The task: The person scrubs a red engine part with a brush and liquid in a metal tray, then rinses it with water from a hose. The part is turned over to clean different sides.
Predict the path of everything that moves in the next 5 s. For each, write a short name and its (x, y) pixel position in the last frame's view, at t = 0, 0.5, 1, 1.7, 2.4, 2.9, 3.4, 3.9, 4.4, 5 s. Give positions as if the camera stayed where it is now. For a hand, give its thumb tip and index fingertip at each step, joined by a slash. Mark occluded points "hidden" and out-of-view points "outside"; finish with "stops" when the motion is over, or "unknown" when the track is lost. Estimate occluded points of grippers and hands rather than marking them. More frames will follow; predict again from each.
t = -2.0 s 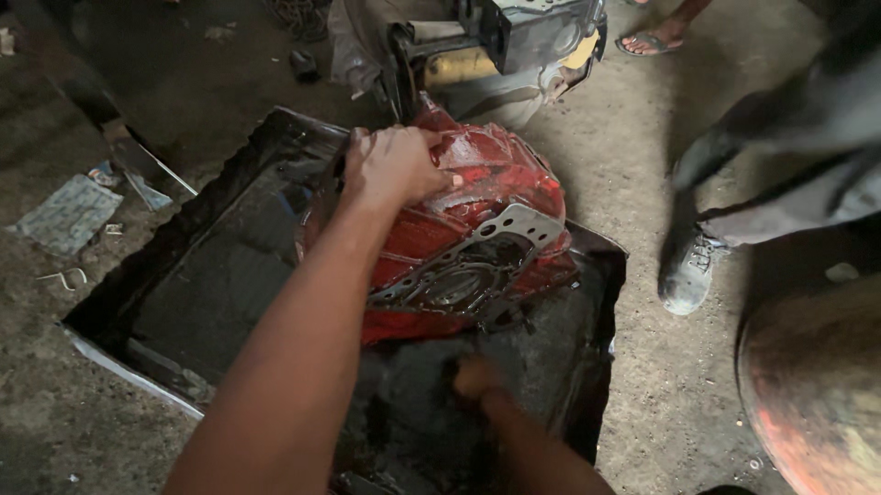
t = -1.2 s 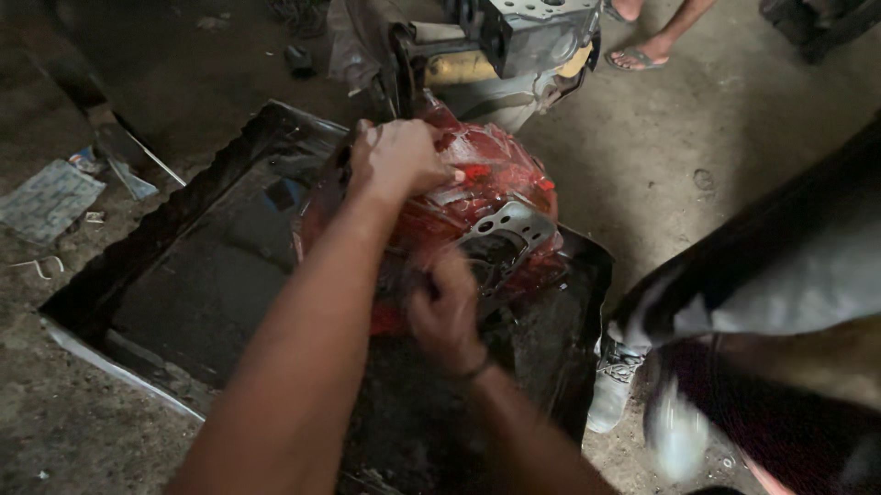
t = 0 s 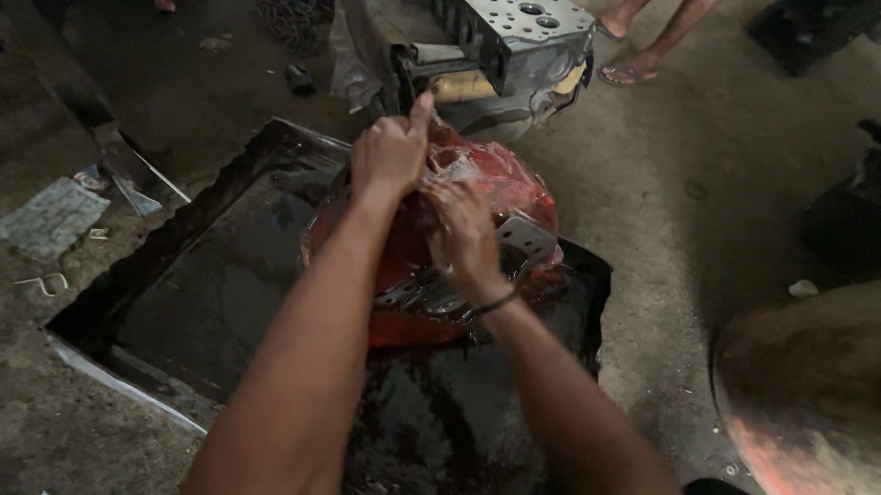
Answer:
small dark scrubbing pad: (424, 213) (453, 166) (422, 184) (424, 187) hidden hidden hidden (458, 198) (480, 183) (505, 182)
left hand: (426, 96)/(415, 145) (438, 155)/(415, 151) (410, 150)/(404, 136) (390, 154)/(378, 132) (412, 137)/(371, 130) (391, 117)/(367, 118) (401, 119)/(373, 127) (414, 130)/(386, 134) (411, 138)/(401, 150) (400, 142)/(388, 152)
right hand: (445, 219)/(434, 185) (464, 167)/(470, 151) (408, 198)/(425, 147) (415, 207)/(423, 160) (398, 171)/(389, 139) (403, 175)/(390, 151) (422, 202)/(410, 169) (466, 227)/(460, 194) (479, 185)/(477, 161) (508, 183)/(505, 176)

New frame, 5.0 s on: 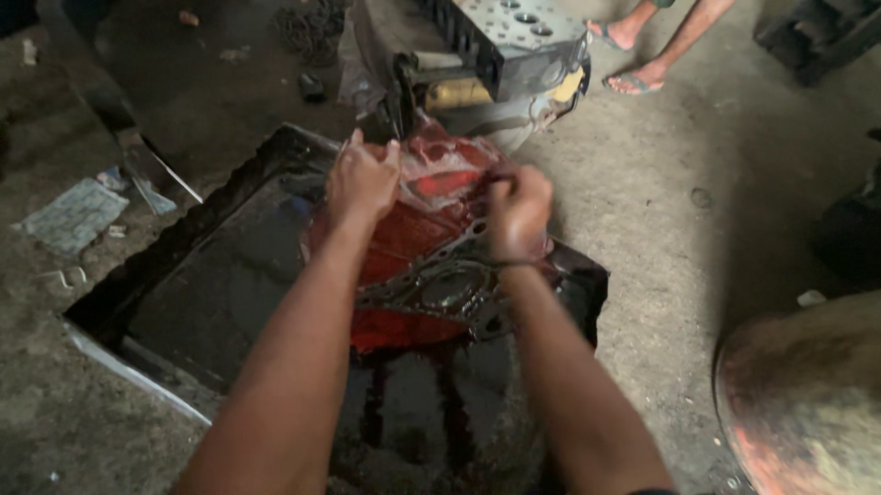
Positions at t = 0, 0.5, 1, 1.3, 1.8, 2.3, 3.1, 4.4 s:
small dark scrubbing pad: (497, 183) (530, 193) (464, 231) (421, 269) (420, 241) (408, 251) (459, 234) (446, 236)
left hand: (394, 144)/(384, 154) (383, 140)/(368, 141) (383, 139)/(362, 136) (379, 141)/(373, 149) (386, 137)/(382, 145) stops
right hand: (499, 183)/(497, 176) (536, 190)/(535, 189) (460, 235)/(474, 221) (426, 247)/(430, 240) (433, 248)/(439, 242) (421, 260)/(426, 251) (445, 240)/(459, 219) (446, 247)/(451, 226)

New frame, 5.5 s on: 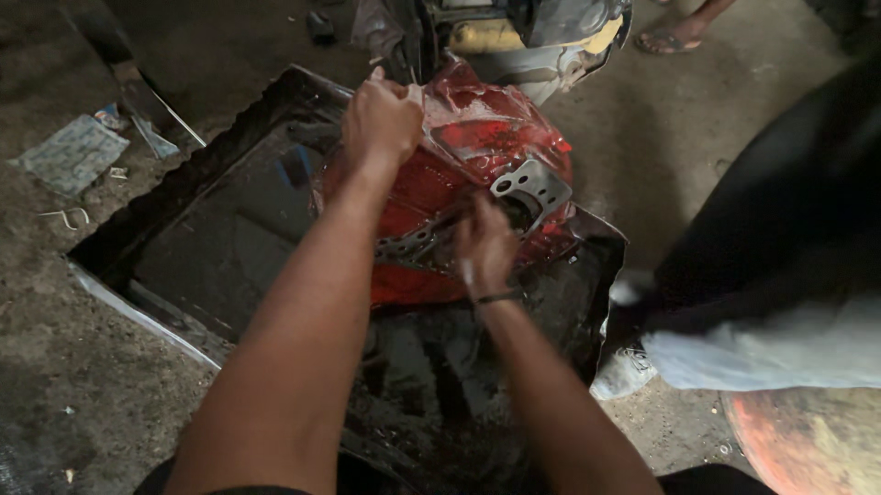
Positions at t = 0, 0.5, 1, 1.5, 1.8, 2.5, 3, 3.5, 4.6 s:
small dark scrubbing pad: (465, 210) (432, 240) (393, 259) (407, 243) (415, 233) (382, 248) (402, 291) (416, 321) (442, 362)
left hand: (410, 93)/(406, 95) (413, 89)/(407, 97) (418, 87)/(413, 98) (411, 82)/(402, 98) (407, 78)/(407, 107) (410, 75)/(411, 109) (412, 69)/(405, 93) (416, 70)/(409, 89) (407, 70)/(407, 116)
right hand: (460, 222)/(464, 204) (430, 246)/(435, 225) (400, 258)/(405, 236) (389, 256)/(389, 240) (414, 243)/(416, 230) (382, 248)/(385, 240) (371, 227)/(372, 208) (422, 331)/(423, 312) (443, 376)/(445, 365)

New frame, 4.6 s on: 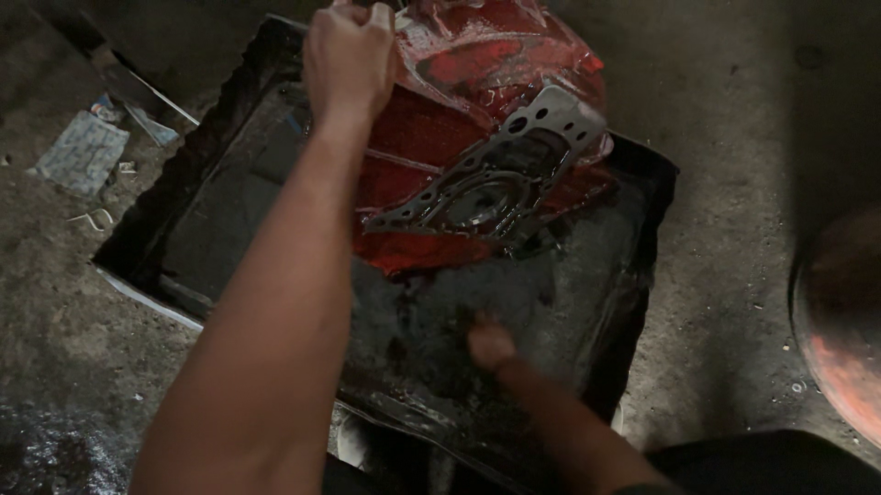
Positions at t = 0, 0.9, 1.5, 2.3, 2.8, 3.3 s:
small dark scrubbing pad: (465, 325) (428, 223) (417, 228) (413, 241) (463, 186) (448, 192)
left hand: outside/(386, 57) outside/(377, 31) outside/(365, 6) (374, 1)/(376, 31) (374, 1)/(384, 43) (370, 0)/(380, 42)
right hand: (468, 339)/(469, 327) (424, 224)/(431, 225) (416, 232)/(414, 227) (435, 221)/(438, 220) (444, 188)/(476, 162) (461, 188)/(454, 179)

